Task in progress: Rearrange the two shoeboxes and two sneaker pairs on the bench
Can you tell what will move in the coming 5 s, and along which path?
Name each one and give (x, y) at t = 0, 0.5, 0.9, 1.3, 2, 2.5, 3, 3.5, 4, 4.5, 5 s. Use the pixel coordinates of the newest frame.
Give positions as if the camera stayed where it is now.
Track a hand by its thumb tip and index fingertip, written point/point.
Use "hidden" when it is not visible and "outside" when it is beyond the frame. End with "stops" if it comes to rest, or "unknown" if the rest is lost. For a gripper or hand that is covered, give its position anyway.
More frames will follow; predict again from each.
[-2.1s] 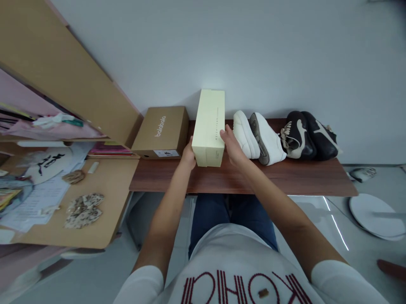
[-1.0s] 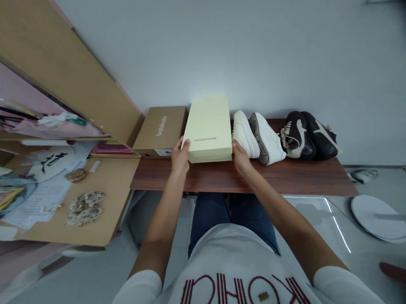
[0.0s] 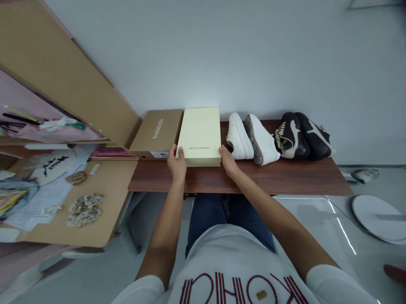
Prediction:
white sneaker: (262, 140) (262, 140) (261, 140) (264, 138) (258, 133) (254, 136) stops
black sneaker with cream stripe: (315, 138) (315, 138) (315, 138) (315, 138) (315, 138) (315, 138) (315, 138) (314, 136) (315, 133) (310, 131) (307, 132)
left hand: (180, 148)/(176, 145) (230, 153)/(222, 142) (245, 154)/(235, 147) (249, 150)/(241, 143) (244, 153)/(246, 147) (240, 152)/(240, 146) (263, 147)/(261, 136) (289, 159)/(283, 148) (297, 152)/(292, 149) (296, 152)/(295, 146) (296, 151)/(295, 146)
right hand: (220, 147)/(219, 144) (286, 144)/(275, 138) (266, 158)/(269, 148) (263, 156)/(268, 149) (254, 153)/(256, 146) (253, 154)/(254, 147) (269, 140)/(271, 138) (315, 143)/(325, 138) (307, 151)/(315, 148) (304, 151)/(308, 143) (303, 152)/(306, 145)

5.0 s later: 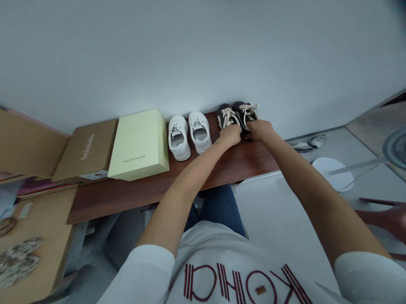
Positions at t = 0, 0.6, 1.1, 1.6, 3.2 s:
white sneaker: (200, 132) (200, 132) (200, 132) (199, 134) (209, 134)
left hand: (238, 139)/(238, 134) (231, 131)/(229, 123) (189, 192)/(192, 182) (185, 149)/(184, 146) (231, 169)/(220, 152)
right hand: (247, 138)/(249, 131) (244, 126)/(246, 120) (221, 185)/(220, 180) (197, 146)/(205, 140) (267, 132)/(276, 129)

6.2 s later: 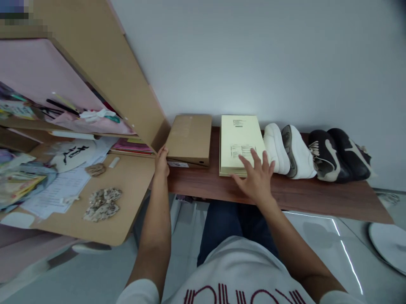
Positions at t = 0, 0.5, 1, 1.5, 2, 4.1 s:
brown cardboard shoebox: (188, 140) (196, 145) (193, 142) (193, 137) (192, 138) (190, 136)
left hand: (167, 149)/(168, 146) (171, 157)/(170, 150) (167, 157)/(167, 152) (170, 149)/(168, 146) (177, 181)/(173, 174) (152, 140)/(169, 140)
right hand: (233, 176)/(237, 161) (232, 169)/(241, 154) (207, 179)/(208, 163) (201, 172)/(201, 153) (209, 195)/(208, 179) (197, 148)/(214, 138)

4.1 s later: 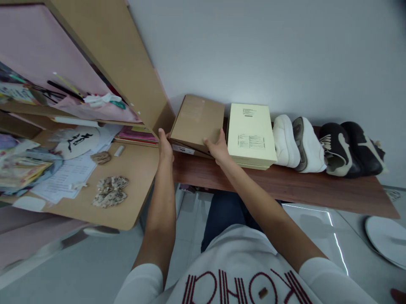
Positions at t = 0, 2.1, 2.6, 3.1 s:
brown cardboard shoebox: (197, 125) (189, 119) (187, 110) (189, 125)
right hand: (204, 138)/(221, 128) (199, 123)/(207, 116) (207, 129)/(207, 123) unknown

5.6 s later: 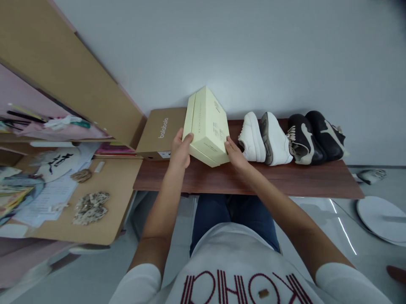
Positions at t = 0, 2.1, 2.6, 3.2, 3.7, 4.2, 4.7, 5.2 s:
pale yellow shoebox: (206, 127) (210, 136) (208, 138) stops
left hand: (192, 131)/(187, 124) (185, 137)/(194, 139) (187, 139)/(193, 143) (196, 141)/(191, 138) (252, 146)/(243, 128) (253, 156)/(243, 147) (257, 150)/(251, 141) (255, 154)/(257, 148)
right hand: (225, 140)/(226, 137) (228, 149)/(223, 148) (227, 150)/(222, 152) (228, 147)/(227, 142) (266, 139)/(261, 132) (280, 158)/(281, 148) (280, 153)/(279, 146) (272, 154)/(270, 148)

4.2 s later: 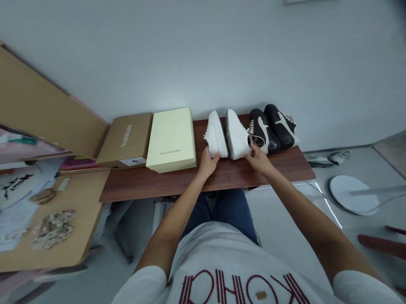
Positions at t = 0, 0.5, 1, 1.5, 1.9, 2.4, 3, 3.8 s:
white sneaker: (216, 136) (215, 132) (211, 133) (207, 135) stops
white sneaker: (237, 136) (237, 133) (233, 132) (230, 133) stops
black sneaker with cream stripe: (262, 133) (262, 133) (262, 133) (262, 133) (262, 133) (262, 133) (262, 131) (252, 125)
left hand: (218, 154)/(210, 145) (220, 147)/(214, 139) (218, 151)/(219, 145) (214, 150)/(215, 145) (213, 150)/(213, 144) (224, 141)/(224, 130) (265, 153)/(256, 146) (261, 145)/(261, 142)
right hand: (241, 152)/(245, 142) (240, 147)/(240, 141) (234, 149)/(233, 143) (231, 147)/(230, 145) (228, 148)/(228, 144) (242, 134)/(241, 128) (290, 135)/(293, 129) (278, 142)/(280, 135)

